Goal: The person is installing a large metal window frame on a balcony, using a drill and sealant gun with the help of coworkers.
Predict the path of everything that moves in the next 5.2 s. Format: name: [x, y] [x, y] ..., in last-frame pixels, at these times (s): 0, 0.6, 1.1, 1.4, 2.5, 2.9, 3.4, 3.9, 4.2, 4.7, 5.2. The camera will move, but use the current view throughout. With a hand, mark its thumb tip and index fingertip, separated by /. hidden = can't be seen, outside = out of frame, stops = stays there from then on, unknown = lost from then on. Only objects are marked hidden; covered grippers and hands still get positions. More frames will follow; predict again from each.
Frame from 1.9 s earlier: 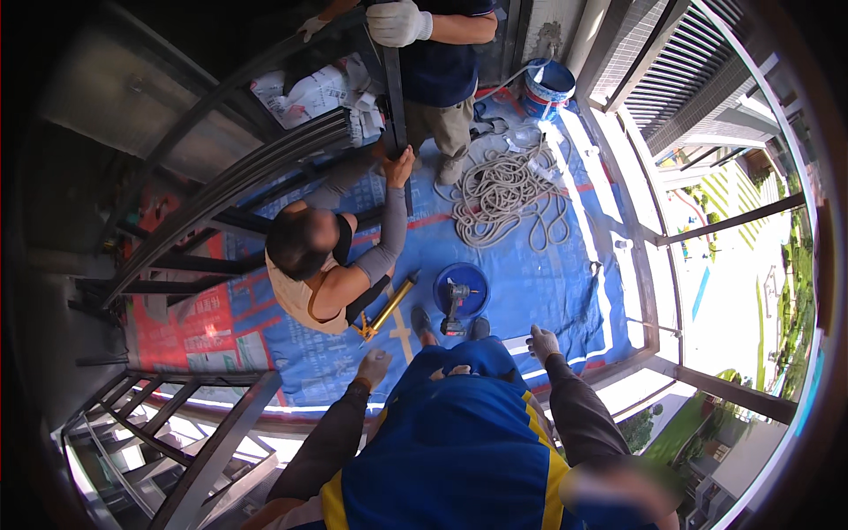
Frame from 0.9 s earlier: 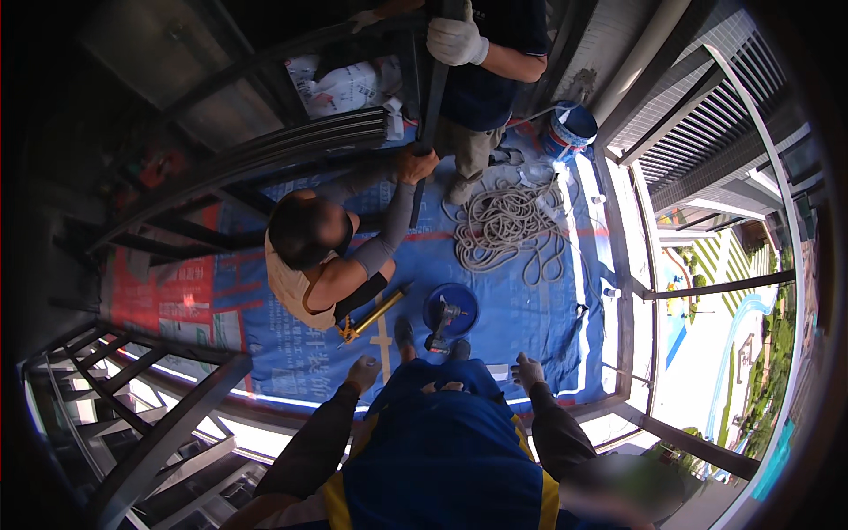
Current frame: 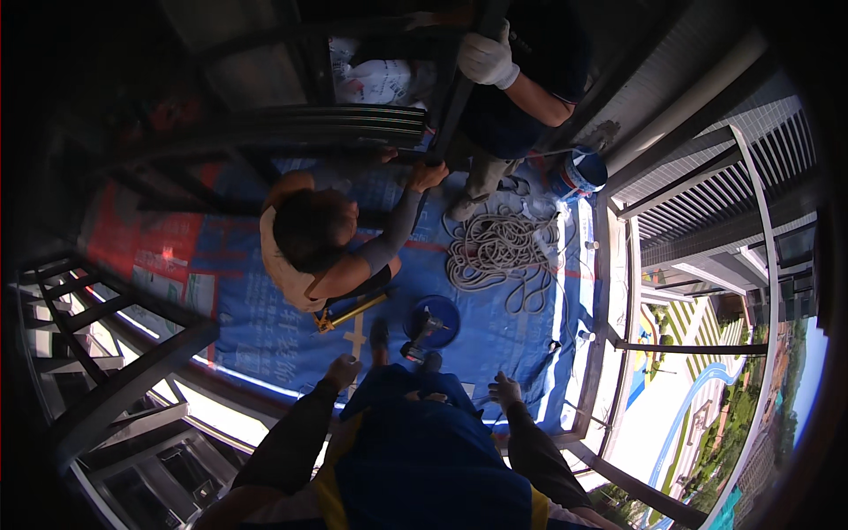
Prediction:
left hand: [361, 363]/[354, 360] [352, 372]/[351, 370] [350, 377]/[345, 373] [342, 396]/[339, 391] [344, 388]/[343, 385] [336, 392]/[336, 389] [341, 394]/[338, 390] [339, 387]/[335, 384] [338, 392]/[339, 387] [334, 387]/[331, 383] [344, 385]/[341, 381]
right hand: [498, 372]/[492, 379] [498, 366]/[493, 374] [496, 364]/[490, 371] [490, 373]/[485, 382] [497, 393]/[493, 401] [489, 390]/[486, 395] [485, 390]/[483, 395] [484, 385]/[481, 392] [484, 383]/[482, 390] [481, 382]/[478, 388] [488, 392]/[487, 397]

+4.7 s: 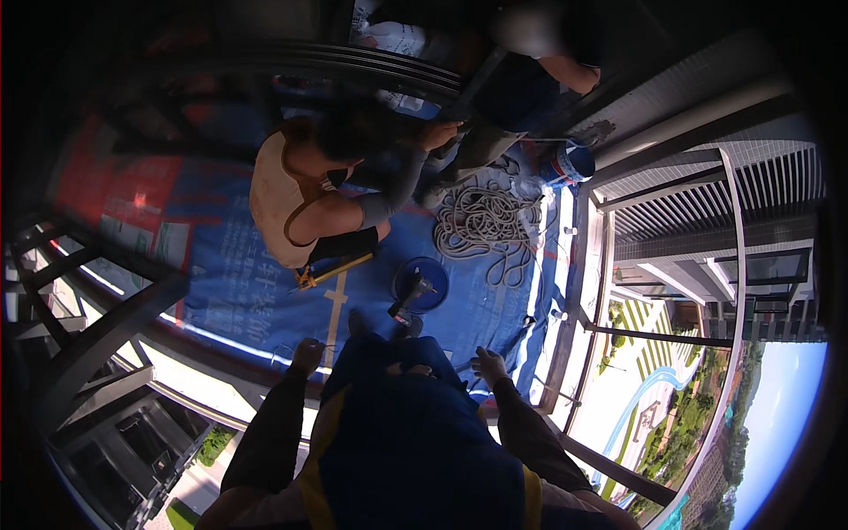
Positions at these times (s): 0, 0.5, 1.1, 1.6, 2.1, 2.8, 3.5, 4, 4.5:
left hand: [324, 347]/[320, 343] [334, 345]/[330, 342] [338, 352]/[332, 349] [353, 352]/[349, 352] [336, 384]/[338, 382] [371, 302]/[367, 293] [447, 130]/[440, 120] [473, 126]/[467, 126] [477, 127]/[475, 126]
right hand: [479, 346]/[473, 353] [486, 356]/[481, 363] [487, 345]/[485, 351] [500, 345]/[497, 351] [476, 358]/[475, 364] [471, 350]/[471, 355] [494, 278]/[494, 273] [518, 194]/[516, 190] [512, 150]/[511, 144]

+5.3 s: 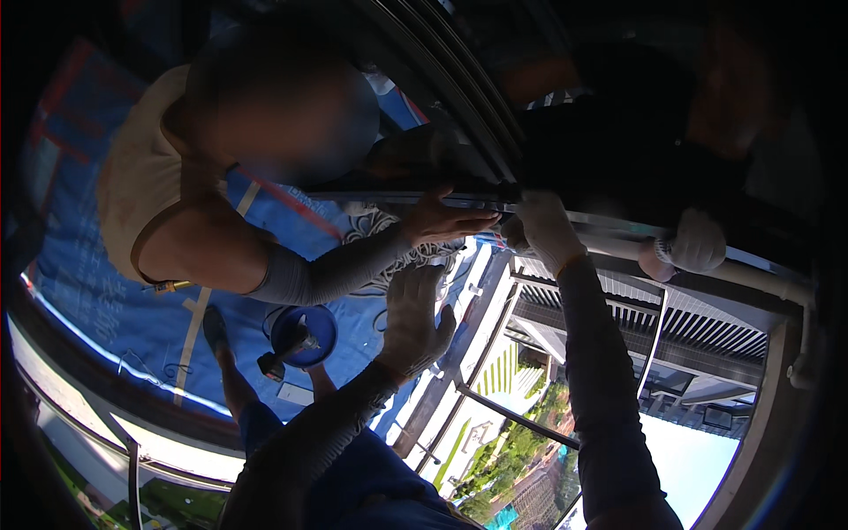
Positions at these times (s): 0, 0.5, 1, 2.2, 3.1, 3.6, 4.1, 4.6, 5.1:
cordless drill: [292, 344] [292, 344] [292, 344] [440, 309] [474, 225] [460, 230] [453, 236] [460, 232] [418, 300]
left hand: [446, 308]/[442, 271] [389, 376]/[385, 353] [464, 336]/[460, 324] [451, 334]/[445, 305] [475, 235]/[469, 222] [471, 241]/[471, 223] [448, 234]/[449, 217] [456, 235]/[453, 220] [420, 296]/[420, 273]
right hand: [519, 211]/[512, 216] [518, 209]/[518, 215] [524, 204]/[516, 204] [531, 334]/[533, 318] [708, 229]/[677, 257] [574, 198]/[556, 232] [611, 221]/[582, 252] [680, 264]/[653, 296] [567, 322]/[549, 342]

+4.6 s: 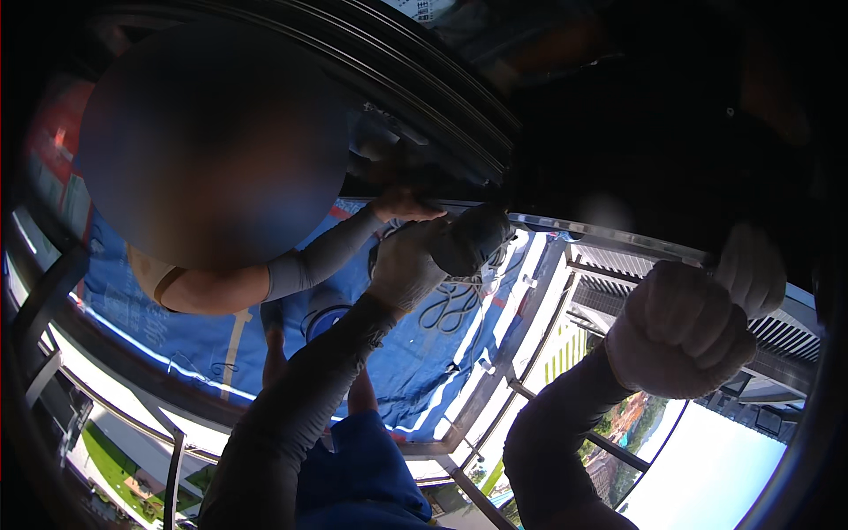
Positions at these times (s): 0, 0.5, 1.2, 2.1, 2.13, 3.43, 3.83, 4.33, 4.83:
cordless drill: [468, 242] [427, 316] [341, 343] stops
left hand: [461, 247]/[456, 230] [430, 311]/[428, 288] [351, 350]/[347, 350] [322, 369]/[310, 357] [319, 369]/[307, 358] [273, 378]/[264, 373] [266, 391]/[257, 385] [303, 380]/[294, 376] [285, 381]/[278, 377]
right hand: [728, 306]/[686, 346] [578, 361]/[560, 377] [411, 399]/[406, 413] [438, 375]/[432, 383] [438, 376]/[433, 383] [461, 385]/[460, 389] [466, 389]/[464, 394] [470, 365]/[468, 359] [443, 342]/[447, 323]

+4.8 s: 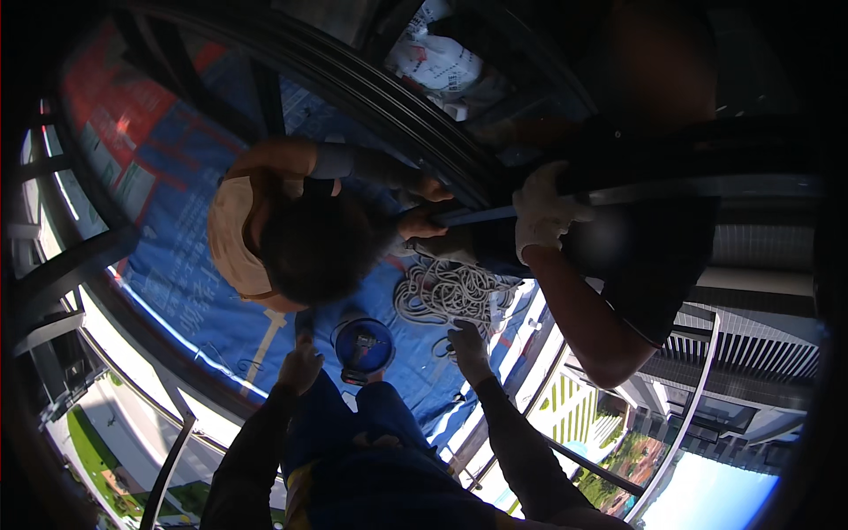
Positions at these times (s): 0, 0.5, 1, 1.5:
left hand: [314, 361]/[307, 359] [256, 371]/[250, 374] [284, 348]/[279, 349] [275, 346]/[271, 347]
right hand: [444, 332]/[448, 321] [434, 374]/[440, 367] [431, 373]/[437, 365] [444, 369]/[450, 354]

